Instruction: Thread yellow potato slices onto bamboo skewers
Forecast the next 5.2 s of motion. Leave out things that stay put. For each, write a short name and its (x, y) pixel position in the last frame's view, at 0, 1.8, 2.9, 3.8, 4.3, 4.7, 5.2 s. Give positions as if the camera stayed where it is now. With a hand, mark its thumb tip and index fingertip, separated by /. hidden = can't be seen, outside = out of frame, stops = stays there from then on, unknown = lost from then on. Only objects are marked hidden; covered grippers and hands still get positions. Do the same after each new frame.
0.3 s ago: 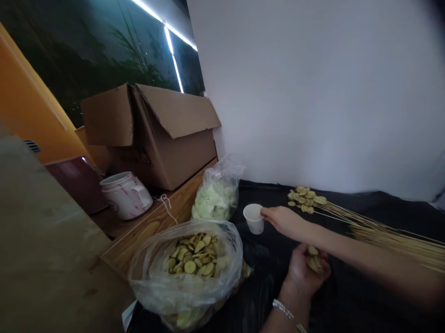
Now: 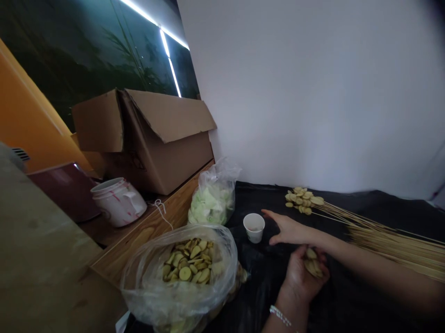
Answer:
white paper cup: (254, 228) hidden (324, 253) (239, 188) (264, 188) (363, 252) (390, 288)
small handful of potato slices: (312, 263) (307, 262) (318, 270) (317, 266) (317, 263) (327, 266) (314, 257)
left hand: (307, 244)/(314, 247) (305, 239)/(318, 240) (310, 238)/(320, 243) (313, 241)/(332, 245) (311, 238)/(323, 242) (311, 233)/(335, 247) (307, 233)/(320, 240)
right hand: (271, 243)/(260, 211) (241, 182)/(236, 181) (329, 264)/(322, 235) (241, 189)/(238, 190) (271, 197)/(268, 182) (349, 268)/(352, 238) (380, 309)/(378, 267)

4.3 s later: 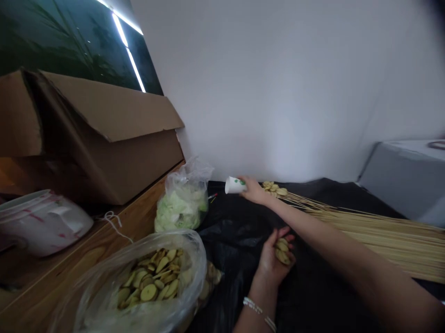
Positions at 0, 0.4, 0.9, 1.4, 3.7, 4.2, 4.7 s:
white paper cup: (235, 186) (307, 228) (320, 249) (291, 252) (283, 255) (283, 257) (279, 263)
large handful of potato slices: hidden hidden hidden hidden hidden (133, 254) (232, 217)
left hand: (277, 228)/(286, 230) (275, 224)/(295, 232) (273, 224)/(284, 228) (276, 231)/(283, 241) (298, 268)/(279, 247) (299, 271)/(280, 251) (289, 264)/(279, 254)
right hand: (242, 194)/(238, 181) (305, 249)/(307, 222) (328, 280)/(326, 243) (307, 284)/(304, 253) (124, 317)/(126, 301) (120, 287)/(122, 267) (220, 229)/(220, 211)

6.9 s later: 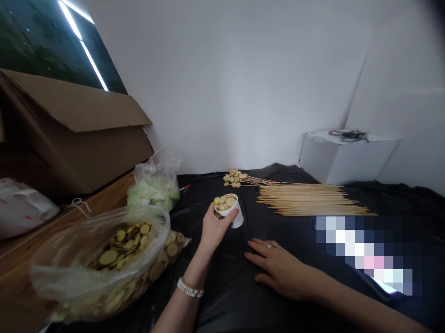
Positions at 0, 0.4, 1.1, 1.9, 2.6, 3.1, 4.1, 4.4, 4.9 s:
white paper cup: (228, 211) (238, 226) (239, 227) stops
large handful of potato slices: (225, 203) (237, 220) (238, 220) (238, 220) (238, 220) (238, 220) (238, 220) (238, 220) (239, 224)
bamboo skewer: hidden hidden hidden (290, 208) (280, 211) (281, 214) (282, 218) (276, 208) (276, 212)
left hand: (237, 212)/(228, 204) (247, 240)/(235, 220) (230, 199)/(231, 196) (230, 200)/(232, 196) (233, 199)/(233, 197) (234, 199)/(234, 198) (237, 200)/(237, 200) (231, 198)/(230, 198) (229, 198)/(228, 198)
right hand: (256, 271)/(246, 254) (271, 284)/(258, 277) (267, 204)/(264, 204) (259, 204)/(254, 202) (253, 207)/(244, 200) (252, 208)/(244, 200) (253, 211)/(247, 204) (251, 206)/(247, 207) (242, 241)/(234, 216)

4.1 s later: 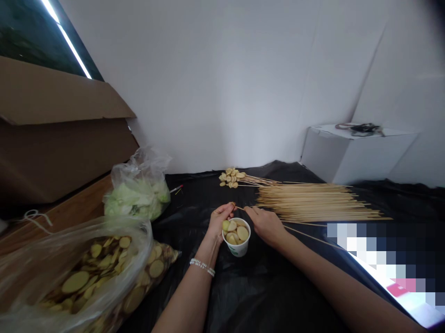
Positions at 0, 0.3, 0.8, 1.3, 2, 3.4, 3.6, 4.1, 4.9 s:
white paper cup: (237, 240) (237, 240) (238, 243) (234, 256) (234, 256) (234, 254) (233, 260) stops
small handful of potato slices: hidden (224, 217) (223, 222) (226, 218) hidden hidden hidden (223, 237) hidden
large handful of potato slices: (236, 231) (236, 231) (237, 235) (233, 248) (233, 248) (232, 250) (231, 257) stops
bamboo skewer: (286, 227) (280, 215) (280, 219) (288, 220) (290, 230) (277, 225) (278, 226) (282, 227) (282, 234)
yellow potato slice: (232, 205) (225, 203) (224, 203) (228, 200) (231, 216) (225, 215) stops
left hand: (235, 206)/(234, 205) (227, 203)/(226, 202) (225, 203)/(224, 203) (229, 199)/(228, 199) (234, 217)/(233, 216) (226, 215)/(227, 215) (228, 216)/(228, 216) stops
right hand: (252, 217)/(245, 210) (251, 214)/(246, 214) (241, 260)/(231, 227) (250, 211)/(251, 205) (255, 223)/(257, 228) (238, 283)/(222, 227) (237, 288)/(219, 239) (249, 224)/(249, 221) (248, 223)/(248, 229)

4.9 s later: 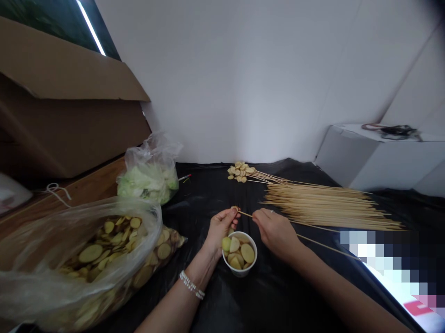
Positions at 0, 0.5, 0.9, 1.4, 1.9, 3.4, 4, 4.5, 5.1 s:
small handful of potato slices: hidden hidden (229, 229) (228, 229) (228, 229) (231, 220) (233, 221) stops
bamboo skewer: (292, 233) (294, 233) (291, 231) (290, 233) (284, 229) (282, 229) (280, 230) (273, 232) (278, 226)
yellow potato slice: (236, 209) (238, 209) (234, 207) (238, 210) (233, 207) (247, 210) (245, 212) (243, 216) (249, 208)
yellow potato slice: hidden hidden hidden hidden hidden hidden hidden (242, 222) (241, 212)
left hand: (239, 210)/(239, 210) (241, 212)/(241, 212) (237, 208)/(237, 209) (242, 212)/(242, 214) (237, 208)/(238, 209) (230, 226)/(233, 204) (226, 204)/(238, 204) (224, 203)/(248, 209) (241, 213)/(240, 210)

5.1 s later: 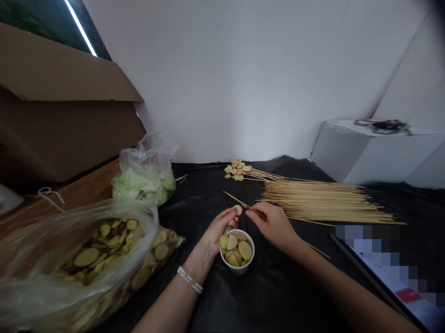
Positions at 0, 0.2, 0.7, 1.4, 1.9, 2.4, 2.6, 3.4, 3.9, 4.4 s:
small handful of potato slices: (231, 223) (220, 223) (215, 222) (216, 223) (216, 224) (217, 225) (218, 225) hidden hidden hidden
bamboo skewer: (274, 223) (276, 223) (278, 225) (279, 227) stops
yellow potato slice: (238, 210) (224, 203) (217, 200) (218, 200) (220, 201) (222, 202) (222, 202) (224, 202) stops
left hand: (237, 212)/(236, 208) (224, 205)/(225, 203) (217, 202)/(218, 201) (218, 202)/(218, 200) (220, 203)/(219, 201) (223, 204)/(222, 202) (224, 204)/(223, 202) (227, 205)/(226, 204) stops

